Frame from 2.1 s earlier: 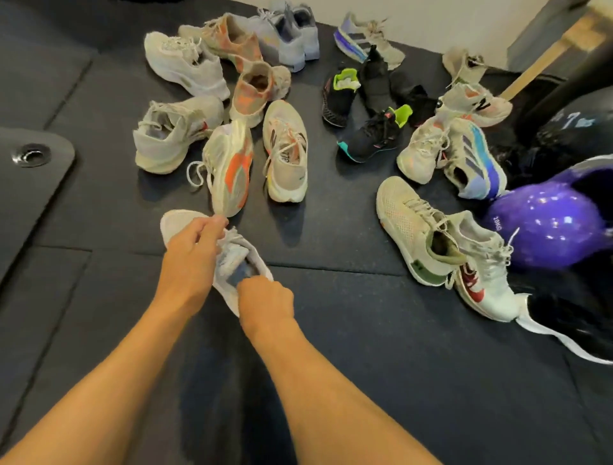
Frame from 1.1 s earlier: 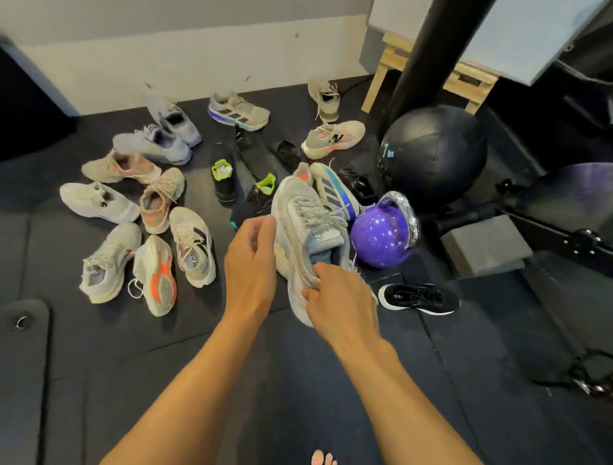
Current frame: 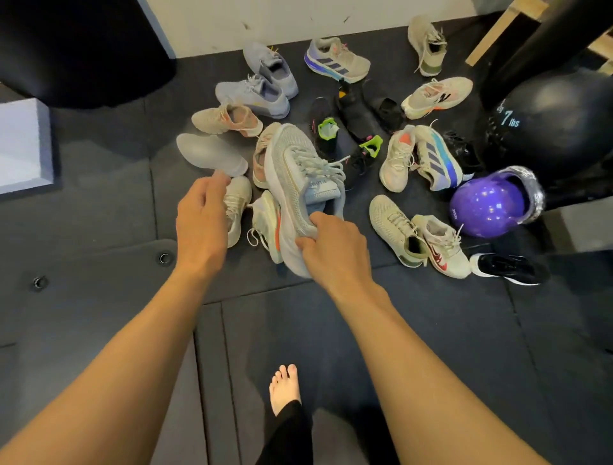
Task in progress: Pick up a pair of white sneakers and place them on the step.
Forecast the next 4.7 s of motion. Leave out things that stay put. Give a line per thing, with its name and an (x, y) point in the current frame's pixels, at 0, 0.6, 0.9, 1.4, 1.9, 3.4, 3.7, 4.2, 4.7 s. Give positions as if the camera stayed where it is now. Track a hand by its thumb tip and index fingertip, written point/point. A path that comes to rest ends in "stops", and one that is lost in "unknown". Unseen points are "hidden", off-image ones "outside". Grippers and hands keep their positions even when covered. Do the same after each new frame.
white mesh sneaker: (305, 195) (280, 164) (289, 114) (247, 93) (242, 115) hidden hidden hidden hidden
left hand: (219, 170)/(237, 181) (194, 146)/(216, 158) (214, 117)/(231, 131) (210, 121)/(221, 130) (240, 156)/(234, 161) unknown
right hand: (300, 233)/(320, 242) (284, 208)/(295, 215) (310, 167)/(314, 166) (258, 131)/(260, 129) (249, 142)/(251, 141) unknown

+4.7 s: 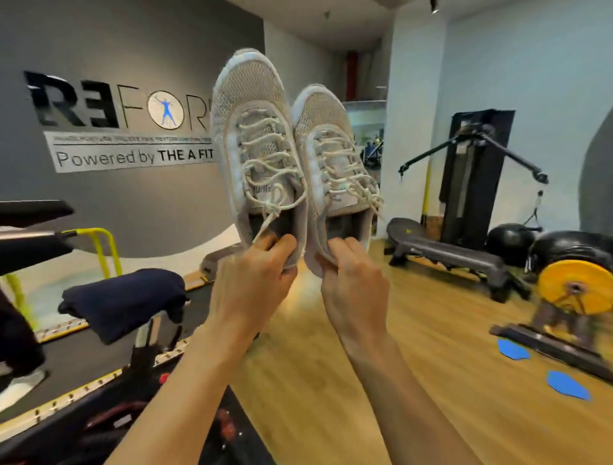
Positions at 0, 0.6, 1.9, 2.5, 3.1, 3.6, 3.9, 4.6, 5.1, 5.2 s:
white mesh sneaker: (333, 175) (384, 167) (424, 171) (422, 172) (418, 179) (419, 193) (420, 208) (420, 235) stops
white mesh sneaker: (260, 158) (354, 158) (411, 169) (411, 173) (408, 180) (410, 195) (412, 210) (412, 235) stops
left hand: (286, 264)/(283, 255) (363, 208)/(357, 205) (415, 190)/(410, 189) (413, 187)/(408, 187) (409, 192)/(406, 190) (411, 203)/(409, 202) (412, 216)/(411, 214) (411, 236)/(410, 236) stops
right hand: (331, 257)/(327, 261) (383, 205)/(386, 211) (423, 189)/(424, 190) (420, 185)/(422, 186) (417, 190)/(417, 191) (417, 200)/(418, 201) (417, 213)/(417, 214) (417, 235)/(416, 236) stops

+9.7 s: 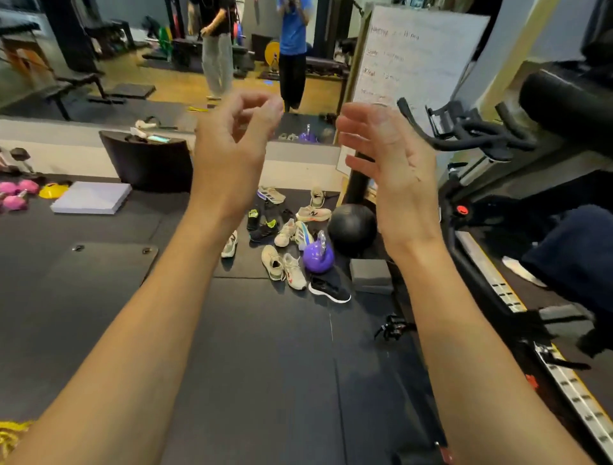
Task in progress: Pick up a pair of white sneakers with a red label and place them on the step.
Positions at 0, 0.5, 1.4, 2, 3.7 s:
left hand: (277, 97)/(285, 102) (269, 87)/(273, 90) (271, 77)/(273, 79) (269, 85)/(271, 88) (274, 228)/(275, 235)
right hand: (375, 115)/(342, 108) (305, 83)/(291, 84) (296, 77)/(290, 81) (285, 86)/(281, 89) (283, 250)/(284, 253)

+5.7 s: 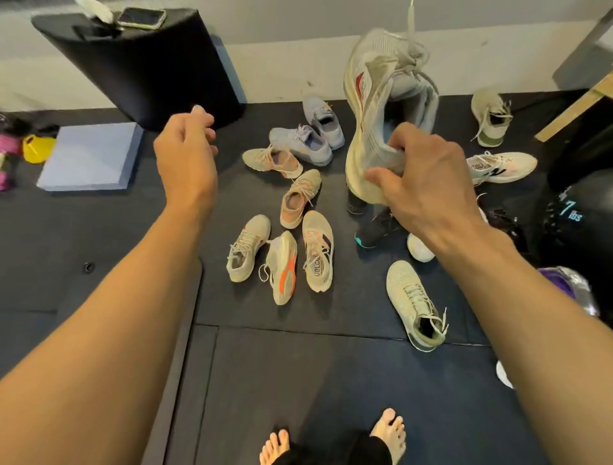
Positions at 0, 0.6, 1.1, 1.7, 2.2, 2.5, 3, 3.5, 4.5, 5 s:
white sneaker with red logo: (388, 113) (241, 208) (243, 219) (247, 218) outside hidden hidden hidden hidden hidden
white sneaker with red logo: (248, 247) (248, 247) (242, 250) (223, 249) outside hidden hidden hidden hidden hidden
left hand: (193, 108)/(216, 120) (178, 236)/(199, 250) (237, 275)/(237, 267) (224, 279)/(219, 276) outside unknown
right hand: (365, 165)/(384, 150) (221, 251)/(231, 241) (233, 253)/(238, 246) (231, 248)/(236, 242) outside unknown

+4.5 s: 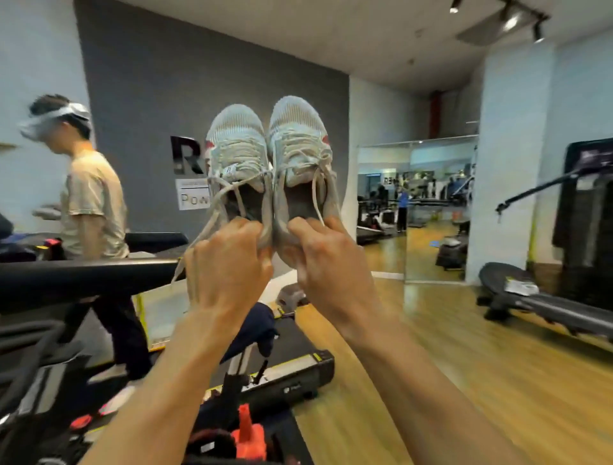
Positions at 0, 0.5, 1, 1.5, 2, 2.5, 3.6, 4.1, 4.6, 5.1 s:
white sneaker with red logo: (301, 173) (470, 202) (536, 207) (540, 211) (552, 202) (561, 206) (555, 242) (557, 269) (557, 286) (559, 292)
white sneaker with red logo: (239, 175) (425, 200) (501, 206) (516, 211) (532, 202) (545, 207) (544, 246) (546, 273) (546, 291) (548, 294)
left hand: (268, 242)/(256, 250) (439, 243)/(431, 247) (510, 234)/(505, 236) (520, 232)/(514, 230) (535, 216)/(531, 216) (548, 216)/(543, 216) (543, 250)/(542, 250) (545, 276)/(544, 275) (544, 294)/(543, 293) (546, 296)/(545, 296)
right hand: (292, 247)/(292, 241) (451, 241)/(457, 237) (520, 232)/(523, 229) (527, 228)/(531, 225) (541, 215)/(544, 212) (551, 215)/(554, 213) (547, 247)/(548, 246) (550, 272)/(550, 272) (551, 291)/(551, 288) (552, 297)/(551, 294)

